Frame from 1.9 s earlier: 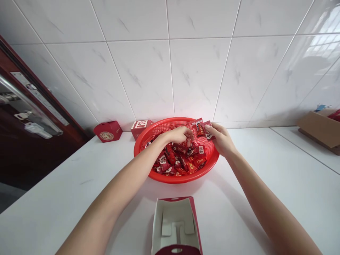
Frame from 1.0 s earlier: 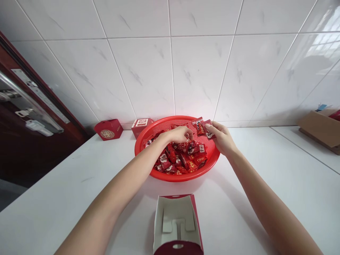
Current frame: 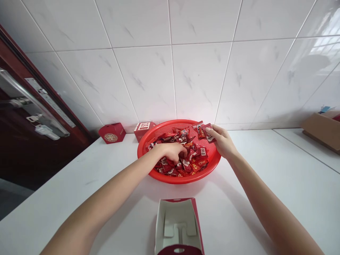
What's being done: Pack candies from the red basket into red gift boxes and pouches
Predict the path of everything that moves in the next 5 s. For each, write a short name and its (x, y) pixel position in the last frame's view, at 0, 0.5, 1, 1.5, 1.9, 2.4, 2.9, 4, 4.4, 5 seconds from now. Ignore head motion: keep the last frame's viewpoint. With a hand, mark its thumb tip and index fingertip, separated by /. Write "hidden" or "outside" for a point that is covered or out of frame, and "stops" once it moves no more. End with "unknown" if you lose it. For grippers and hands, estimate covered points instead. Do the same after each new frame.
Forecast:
dark red candy with white label: hidden hidden (187, 132) (188, 133) (187, 132) (185, 129) (186, 132) (195, 150) stops
left hand: (174, 164)/(185, 160) (183, 157)/(188, 151) (187, 136)/(193, 134) (187, 135)/(192, 132) (185, 140)/(191, 122) (184, 135)/(189, 124) (183, 133)/(189, 125) (184, 158)/(186, 148) (188, 140)/(187, 140) (179, 156)/(186, 158)

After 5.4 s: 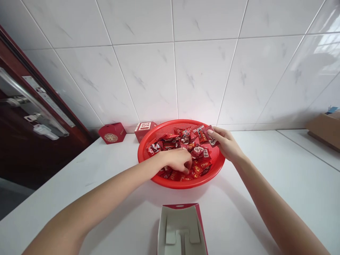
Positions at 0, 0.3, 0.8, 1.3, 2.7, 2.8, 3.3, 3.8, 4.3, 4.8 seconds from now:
red gift box with rounded flaps: (182, 231) (182, 231) (182, 231) (182, 231) (182, 231) (182, 231) (182, 231) (182, 231) (184, 239) (189, 231)
bunch of red wrapped candies: (206, 135) (207, 134) (206, 135) (206, 134) (196, 143) (196, 143) (191, 142) (193, 138) (193, 146) (190, 152)
left hand: (187, 173)/(185, 175) (194, 156)/(192, 158) (169, 142)/(169, 146) (162, 156)/(171, 150) (182, 141)/(179, 130) (182, 141)/(178, 130) (184, 149)/(178, 135) (175, 152)/(174, 144) (172, 238)/outside unknown
right hand: (207, 130)/(204, 135) (207, 129)/(204, 134) (207, 129)/(204, 134) (206, 130)/(204, 135) (196, 135)/(192, 136) (196, 135)/(191, 136) (192, 140)/(190, 145) (197, 137)/(195, 143) (198, 142)/(195, 148) (196, 155)/(193, 160)

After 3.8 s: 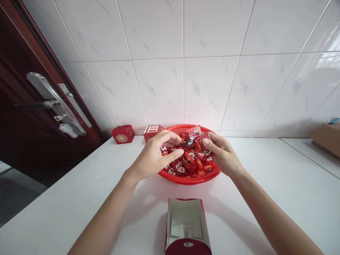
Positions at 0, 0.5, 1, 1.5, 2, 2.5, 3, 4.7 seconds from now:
red gift box with rounded flaps: (187, 227) (188, 230) (192, 224) (196, 220) (196, 218) (198, 220) (199, 219) (199, 214)
bunch of red wrapped candies: (199, 139) (199, 145) (197, 149) (191, 200) (192, 215) stops
left hand: (183, 151)/(182, 145) (179, 221)/(172, 241) unknown
right hand: (203, 139)/(201, 145) (203, 142)/(200, 148) (202, 153)/(198, 157) (204, 205)/(203, 205) (202, 217)/(206, 226) (200, 206)/(197, 218) (208, 201)/(197, 211) (215, 207)/(198, 214)

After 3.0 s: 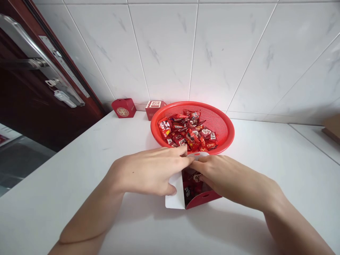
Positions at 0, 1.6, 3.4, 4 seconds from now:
left hand: (173, 188)/(189, 169) (181, 187)/(195, 167) unknown
right hand: (209, 173)/(197, 181) (218, 178)/(201, 183) (210, 181)/(208, 172) (222, 174)/(216, 165)

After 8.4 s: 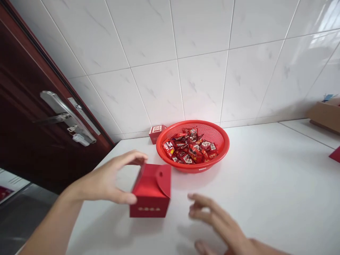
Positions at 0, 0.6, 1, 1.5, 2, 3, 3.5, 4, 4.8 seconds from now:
red gift box with gold emblem: (151, 191) (200, 195) (203, 202) (204, 202) (204, 207) (212, 213) (205, 206) (202, 205) (199, 203)
left hand: (137, 197)/(147, 161) (190, 219)/(189, 179) (182, 195)/(184, 195) (178, 195)/(180, 204) (183, 200)/(185, 211) (213, 242)/(212, 185) (206, 224)/(204, 183) (206, 230)/(203, 192) (194, 139)/(195, 141)
right hand: (196, 246)/(188, 217) (222, 183)/(213, 185) (224, 189)/(225, 205) (224, 192)/(217, 212) (223, 226)/(209, 234) (232, 254)/outside outside/(200, 239) (236, 247)/(203, 224) (205, 137)/(201, 136)

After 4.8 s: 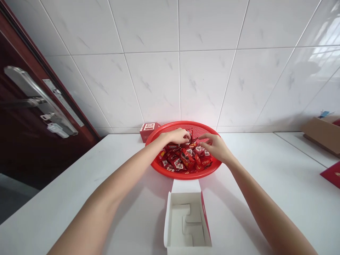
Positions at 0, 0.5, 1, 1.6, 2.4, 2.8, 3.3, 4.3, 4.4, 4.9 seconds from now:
dark red candy with white label: (199, 149) (199, 149) (199, 149) (199, 141) (204, 136) (209, 133) (212, 130) (213, 130) stops
left hand: (188, 143)/(190, 144) (181, 142)/(183, 144) (195, 147)/(193, 147) (199, 145)/(193, 146) (206, 145)/(203, 146) (198, 142)/(198, 143) (184, 147)/(187, 148) (186, 167)/(193, 162) (184, 170)/(189, 165) (184, 133)/(188, 134)
right hand: (200, 143)/(196, 141) (201, 143)/(197, 140) (203, 141)/(199, 135) (202, 139)/(202, 130) (199, 136)/(199, 136) (206, 133)/(211, 133) (206, 132)/(208, 133) (207, 133)/(212, 135) stops

